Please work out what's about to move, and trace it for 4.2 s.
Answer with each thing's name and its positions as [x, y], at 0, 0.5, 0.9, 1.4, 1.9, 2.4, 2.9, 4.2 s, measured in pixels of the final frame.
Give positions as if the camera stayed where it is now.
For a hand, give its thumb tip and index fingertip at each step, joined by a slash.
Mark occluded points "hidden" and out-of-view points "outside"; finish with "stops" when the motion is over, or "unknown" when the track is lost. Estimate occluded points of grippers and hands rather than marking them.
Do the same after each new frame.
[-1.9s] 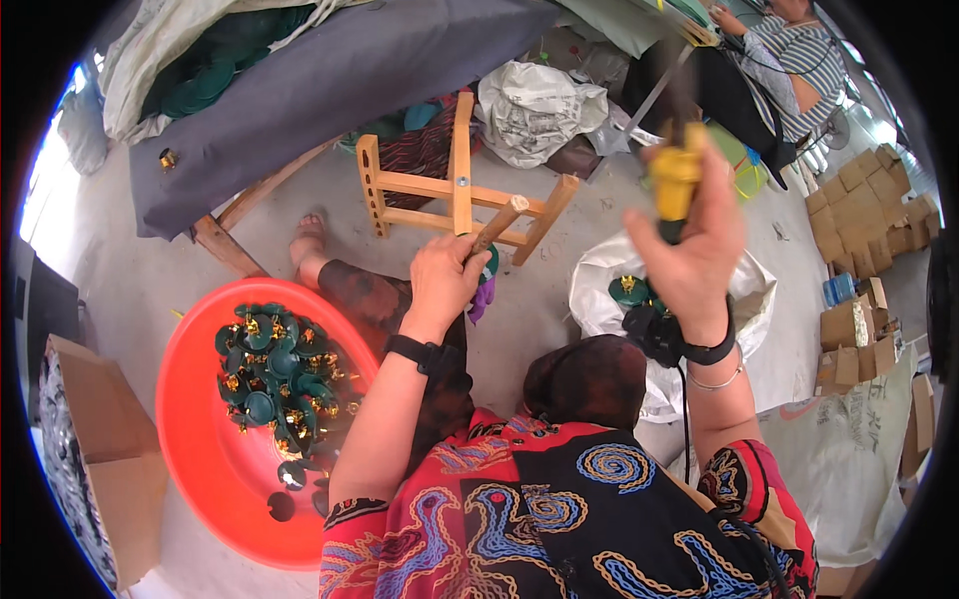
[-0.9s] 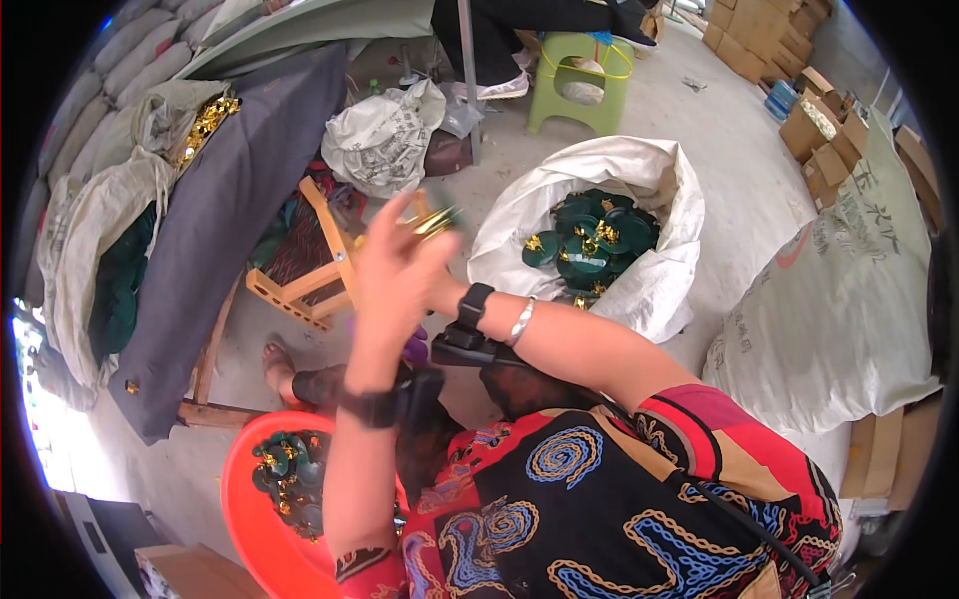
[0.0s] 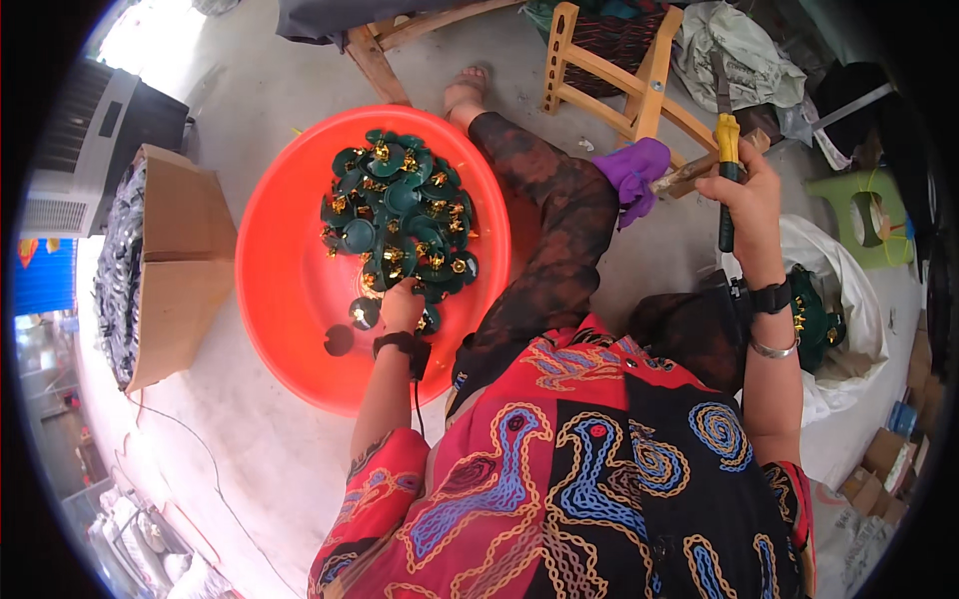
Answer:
yellow-handled metal file: [727, 138] [755, 144] [753, 149] [684, 146] [761, 179] [718, 109] hidden [749, 148]
short wooden stick: [704, 165] [719, 157] [728, 143] [710, 131] [697, 133] [704, 133] hidden [719, 168]
green disc with gold fitting: hidden [455, 208] [646, 161] [652, 171] [665, 166] [641, 167] [858, 324] hidden
left hand: [418, 292]/[414, 284] [443, 219]/[435, 186] [641, 151]/[636, 135] [661, 164]/[664, 144] [666, 162]/[667, 141] [633, 146]/[629, 128] [820, 163]/[807, 141] [422, 234]/[424, 241]
right hand: [703, 181]/[712, 142] [720, 181]/[737, 143] [717, 184]/[751, 133] [695, 184]/[710, 122] [783, 226]/[802, 166] [695, 151]/[722, 124] [729, 145]/[738, 126] [718, 190]/[732, 151]

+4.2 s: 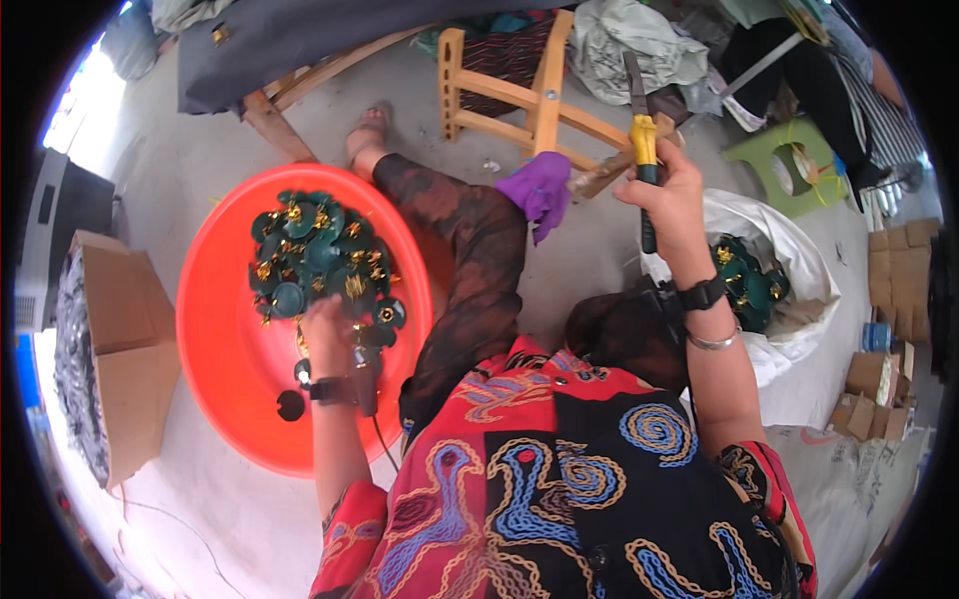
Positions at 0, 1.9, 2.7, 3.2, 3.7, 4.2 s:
yellow-handled metal file: [643, 138] [591, 134] [638, 141] [622, 137] [633, 145] [663, 131]
short wooden stick: [614, 166] [609, 130] [666, 141] [591, 180] [611, 175] [626, 142]
left hand: [342, 293]/[345, 299] [560, 174]/[560, 155] [504, 119]/[499, 94] [334, 387]/[330, 380] [313, 338]/[314, 349] [514, 172]/[517, 166]
right hand: [616, 189]/[626, 145] [602, 194]/[619, 132] [616, 181]/[633, 157] [610, 181]/[605, 152] [614, 195]/[616, 164] [625, 180]/[642, 128]

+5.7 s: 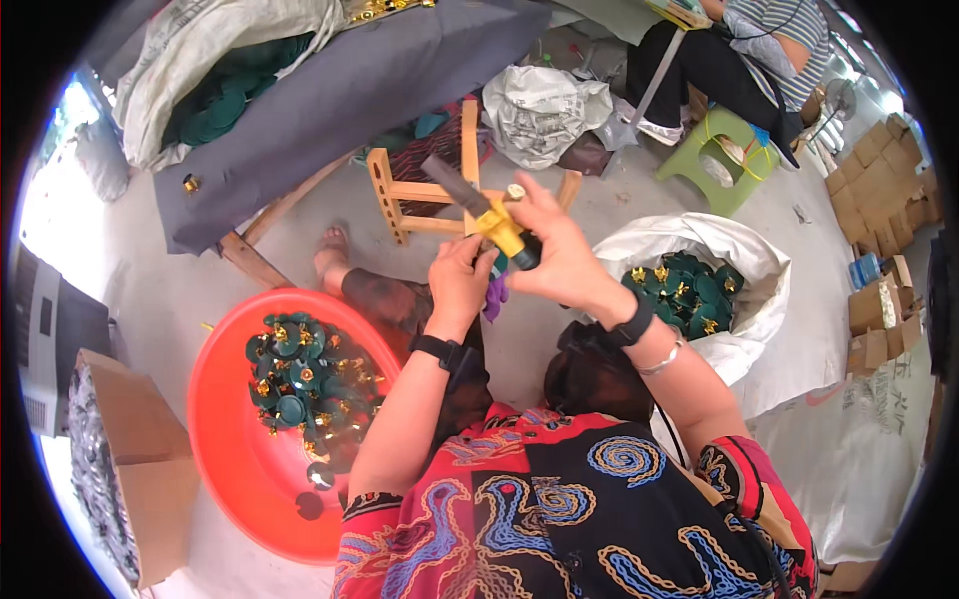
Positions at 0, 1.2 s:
yellow-handled metal file: [494, 222] [535, 202]
short wooden stick: [502, 213] [519, 246]
left hand: [494, 255]/[488, 241] [317, 421]/[312, 413]

